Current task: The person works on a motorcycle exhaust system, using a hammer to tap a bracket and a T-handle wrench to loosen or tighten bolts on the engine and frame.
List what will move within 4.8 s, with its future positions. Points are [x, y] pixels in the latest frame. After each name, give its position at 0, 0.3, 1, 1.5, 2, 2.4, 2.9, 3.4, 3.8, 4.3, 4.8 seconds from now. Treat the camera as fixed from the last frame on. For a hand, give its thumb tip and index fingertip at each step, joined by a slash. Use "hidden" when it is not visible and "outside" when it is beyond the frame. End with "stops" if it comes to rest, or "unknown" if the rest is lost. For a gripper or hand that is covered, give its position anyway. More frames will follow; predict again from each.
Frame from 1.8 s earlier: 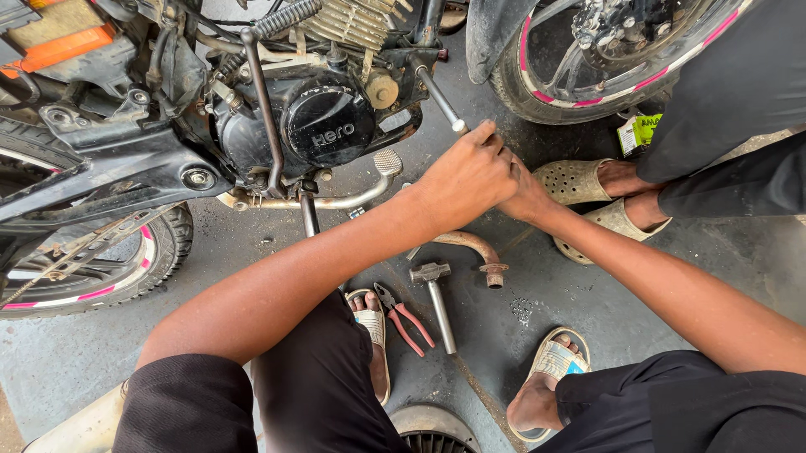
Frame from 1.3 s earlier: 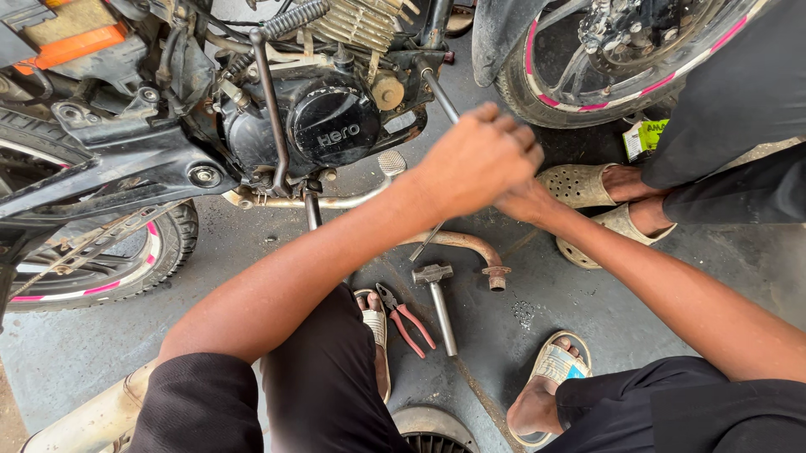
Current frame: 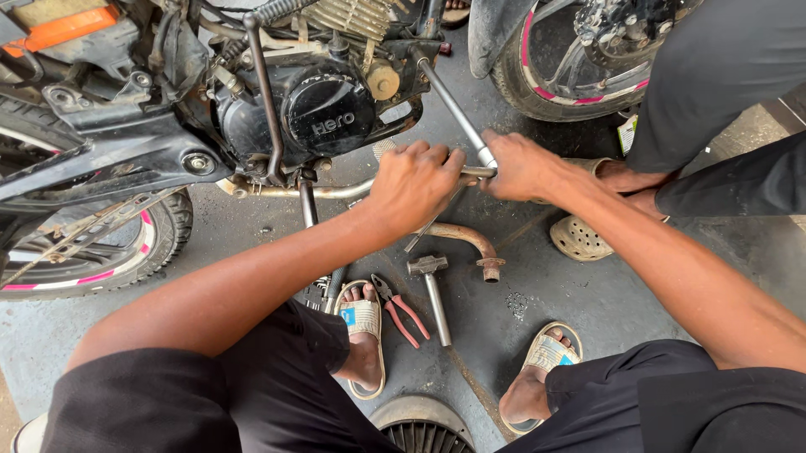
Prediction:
long chrome sliding T-handle socket wrench: [481, 151] [488, 147] [492, 134] [495, 151] [494, 166] [495, 177] [501, 204] [501, 208] [486, 178] [479, 187] [478, 204]
left hand: [464, 184]/[454, 163] [465, 191]/[442, 184] [499, 210]/[492, 201] [503, 188]/[495, 197] [566, 153]/[572, 181] [573, 173]/[576, 183] [557, 224]/[520, 167] [472, 192]/[472, 191] [481, 233]/[503, 193] [466, 247]/[504, 207] [464, 245]/[490, 220]
right hand: [485, 185]/[490, 150] [512, 172]/[504, 139] [524, 155]/[485, 131] [516, 15]/[520, 27] [378, 189]/[370, 180] [464, 141]/[470, 116] [574, 188]/[553, 173] [552, 191]/[546, 189] [556, 188]/[548, 183] [553, 193]/[544, 192] [537, 205]/[532, 206]

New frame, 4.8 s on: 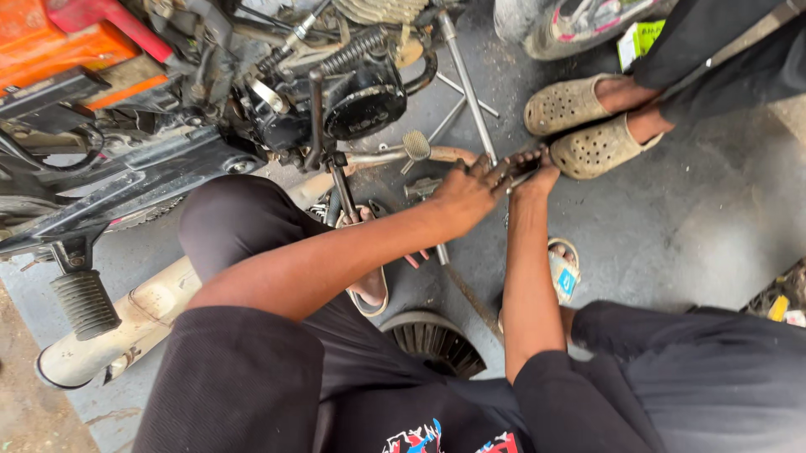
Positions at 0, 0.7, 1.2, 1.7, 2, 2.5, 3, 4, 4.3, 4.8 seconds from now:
long chrome sliding T-handle socket wrench: [489, 151] [473, 133] [489, 150] [510, 139] [507, 167] [502, 169] [514, 157] [528, 163] [506, 177] [500, 202]
left hand: [479, 202]/[507, 175] [508, 189]/[511, 184] [540, 180]/[542, 180] [505, 149]/[520, 145] [507, 126]/[507, 160] [507, 122]/[504, 157] [529, 128]/[524, 150] [527, 98]/[513, 129] [499, 109]/[494, 139] [495, 167]/[502, 175]
right hand: [546, 146]/[541, 148] [473, 148]/[479, 143] [431, 183]/[449, 157] [537, 148]/[527, 134] [596, 156]/[573, 148] [549, 160]/[551, 157] [596, 127]/[600, 120] [489, 229]/[482, 218] [549, 190]/[512, 181] [504, 205]/[502, 200]

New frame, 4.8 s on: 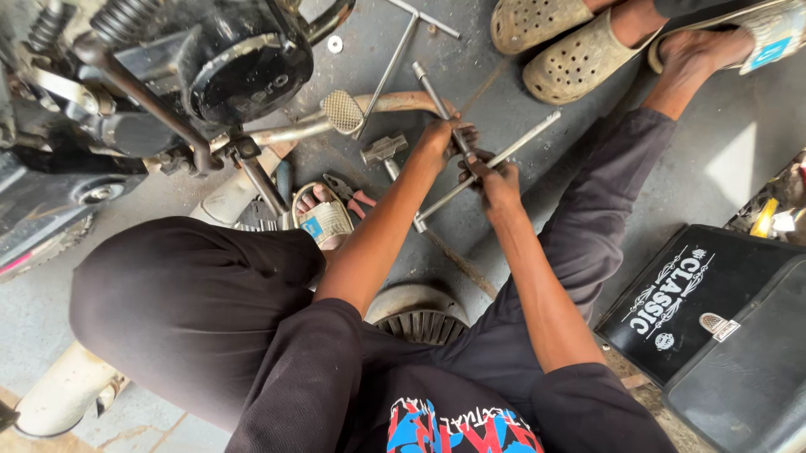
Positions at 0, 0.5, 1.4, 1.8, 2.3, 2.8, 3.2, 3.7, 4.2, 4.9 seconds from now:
long chrome sliding T-handle socket wrench: [469, 154] [478, 154] [488, 154] [490, 143] [471, 132] [462, 119] [449, 123] [460, 103] [478, 115] [479, 114]
left hand: [458, 110]/[467, 117] [384, 30]/[398, 14] [400, 88]/[401, 83] [375, 40]/[390, 42] outside outside outside [426, 27]/[459, 43] [437, 12]/[444, 46] [428, 5]/[433, 36]
right hand: [470, 159]/[468, 153] [487, 168]/[481, 150] [506, 158]/[493, 149] [508, 145]/[494, 134] [482, 128]/[474, 117] [479, 121]/[470, 111] [471, 120]/[456, 109] [457, 106]/[466, 77] [478, 150]/[471, 152] [505, 161]/[529, 114]

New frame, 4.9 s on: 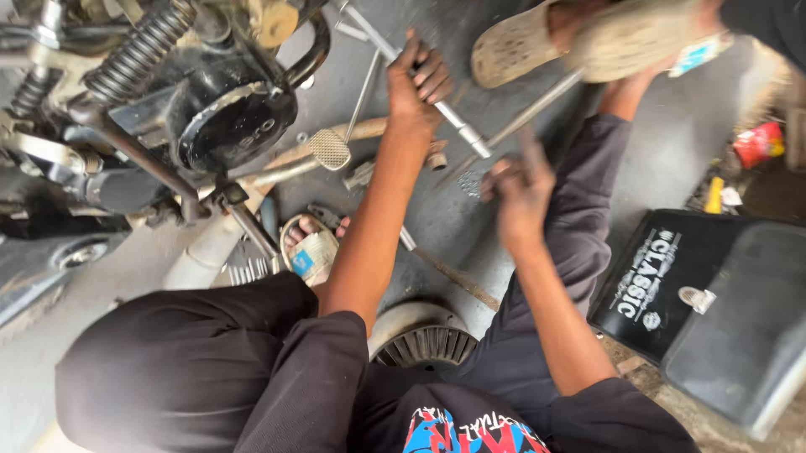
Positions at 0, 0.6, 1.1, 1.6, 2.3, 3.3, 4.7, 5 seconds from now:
long chrome sliding T-handle socket wrench: [469, 133] [453, 121] [473, 116] [461, 128] [451, 113] [496, 162] [470, 158] [468, 156]
left hand: [411, 35]/[419, 63] [399, 26]/[411, 51] [405, 0]/[421, 30] outside/[417, 20] outside [406, 68]/[400, 75] [305, 27]/[320, 18] [298, 26]/[310, 11]
right hand: [500, 178]/[519, 131] [464, 235]/[441, 177] [457, 219]/[448, 172] [462, 204]/[474, 151] [456, 115]/[447, 108] [519, 152]/[506, 159] [507, 159]/[485, 159] [499, 159]/[484, 158]

